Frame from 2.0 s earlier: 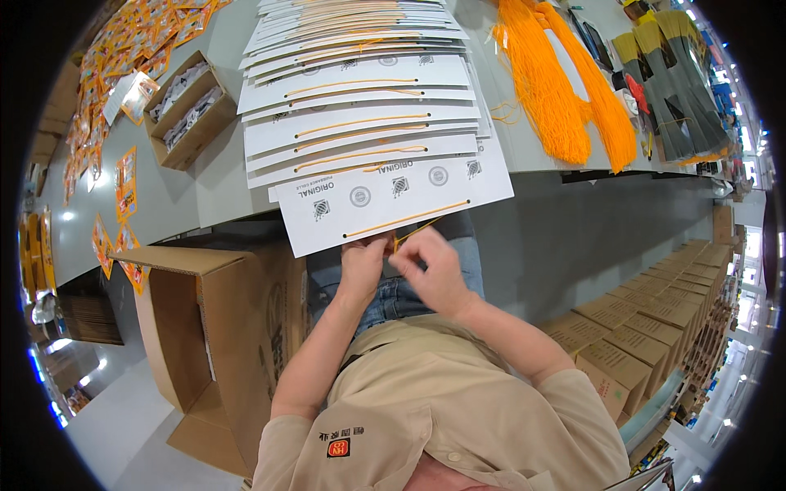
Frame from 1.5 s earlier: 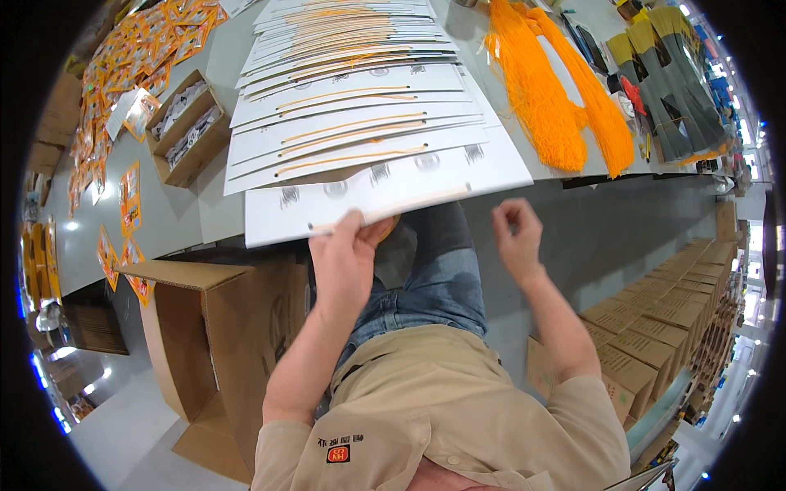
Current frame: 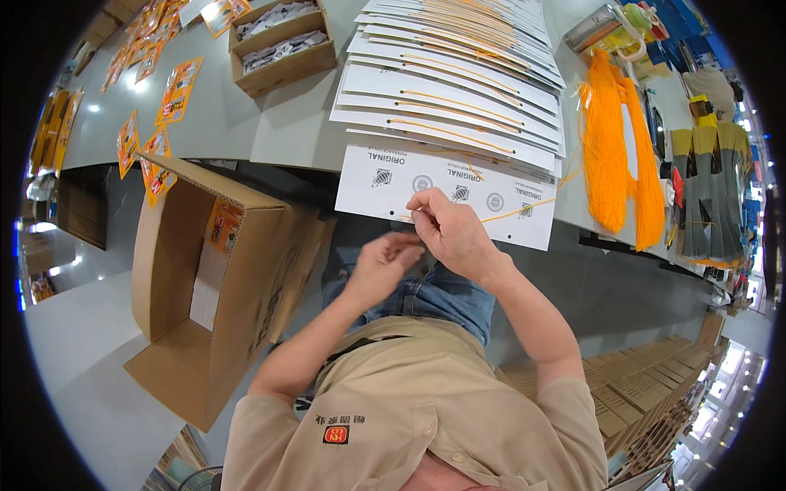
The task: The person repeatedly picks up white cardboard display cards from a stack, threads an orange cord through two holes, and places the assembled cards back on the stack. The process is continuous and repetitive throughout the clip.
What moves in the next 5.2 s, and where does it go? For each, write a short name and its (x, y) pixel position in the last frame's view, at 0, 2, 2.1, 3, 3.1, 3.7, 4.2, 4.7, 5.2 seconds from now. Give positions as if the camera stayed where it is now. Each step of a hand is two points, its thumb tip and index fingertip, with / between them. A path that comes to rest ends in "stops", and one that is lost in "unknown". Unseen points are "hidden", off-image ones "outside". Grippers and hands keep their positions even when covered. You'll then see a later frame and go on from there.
white display card: (448, 133) (448, 133) (448, 133) (448, 133) (448, 133) (448, 133) (448, 133) (448, 133) (466, 90)
white display card: (448, 193) (448, 193) (448, 193) (448, 193) (448, 193) (448, 193) (454, 147) (443, 150) (460, 103)
orange cord: (452, 133) (452, 133) (452, 133) (452, 133) (452, 133) (452, 133) (452, 133) (452, 133) (464, 87)
orange cord: (497, 217) (453, 208) (453, 208) (442, 226) (441, 226) (433, 233) (457, 145) (444, 156) (466, 103)
stack of corded white cards: (454, 61) (454, 61) (454, 61) (454, 61) (454, 61) (454, 61) (454, 61) (454, 61) (468, 43)
left hand: (416, 251)/(422, 239) (489, 236)/(499, 241) (495, 245)/(504, 252) (432, 237)/(435, 238) (431, 246)/(432, 248) (414, 234)/(419, 230) (437, 133)/(434, 118) (431, 186)/(422, 156) (456, 97)/(457, 87)
right hand: (414, 216)/(415, 206) (525, 221)/(527, 215) (522, 225)/(524, 218) (437, 272)/(437, 265) (438, 270)/(439, 263) (445, 266)/(452, 266) (559, 209)/(561, 203) (549, 221)/(553, 219) (549, 221)/(552, 221)

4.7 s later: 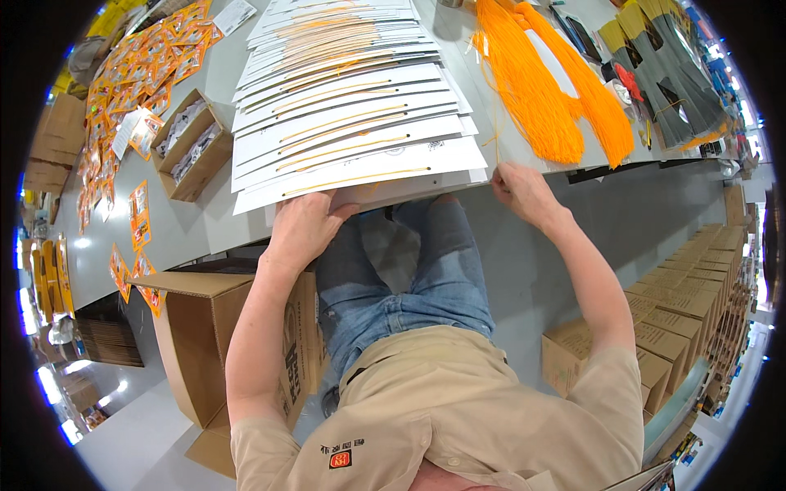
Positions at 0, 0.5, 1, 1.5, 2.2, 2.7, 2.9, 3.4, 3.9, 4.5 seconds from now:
white display card: (349, 147) (346, 110) (339, 109) stops
white display card: (360, 171) (350, 123) (352, 136) stops
white display card: (381, 194) (381, 194) (373, 168) (376, 193) (375, 195) (375, 197) (372, 197) (374, 194) stops
orange cord: (345, 149) (337, 110) stops
orange cord: (356, 178) (346, 122) (348, 140) stops
orange cord: (496, 137) (497, 141) (495, 139) (453, 168) (465, 177) (477, 177) (480, 179) (480, 181) (486, 181) (489, 183)
stack of corded white cards: (341, 76) (334, 63) stops
left hand: (354, 211)/(338, 187) (331, 125)/(334, 112) (355, 199)/(355, 189) (373, 237)/(368, 212) (389, 239)/(370, 201) (395, 233)/(370, 201) (393, 233)/(369, 200) (407, 232)/(382, 202) (439, 220)/(423, 197) (440, 217)/(430, 201)
right hand: (499, 184)/(503, 180) (500, 184)/(503, 183) (508, 181)/(511, 178) (466, 172)/(464, 170) (482, 179)/(482, 179) (493, 174)/(494, 175) (496, 175)/(495, 177) (497, 178)/(493, 175) (512, 179)/(506, 173) (512, 178)/(507, 173)

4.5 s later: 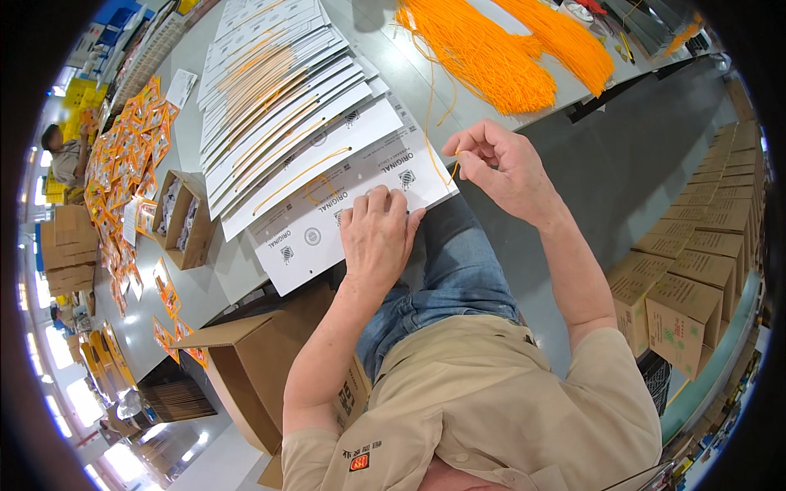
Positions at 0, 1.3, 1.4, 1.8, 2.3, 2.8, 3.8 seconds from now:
orange cord: (440, 169) (366, 226) (363, 228) (378, 217) (388, 262) (366, 241) (394, 252)
left hand: (414, 214)/(399, 202) (368, 299)/(381, 314) (353, 297)/(361, 297) (348, 280)/(353, 270) (363, 317)/(375, 322) (444, 242)/(456, 246) (421, 275)/(432, 279)
right hand: (461, 156)/(457, 152) (339, 274)/(330, 266) (336, 273)/(328, 267) (331, 278)/(328, 270) (433, 244)/(431, 240) (414, 205)/(414, 199) (429, 289)/(430, 282)

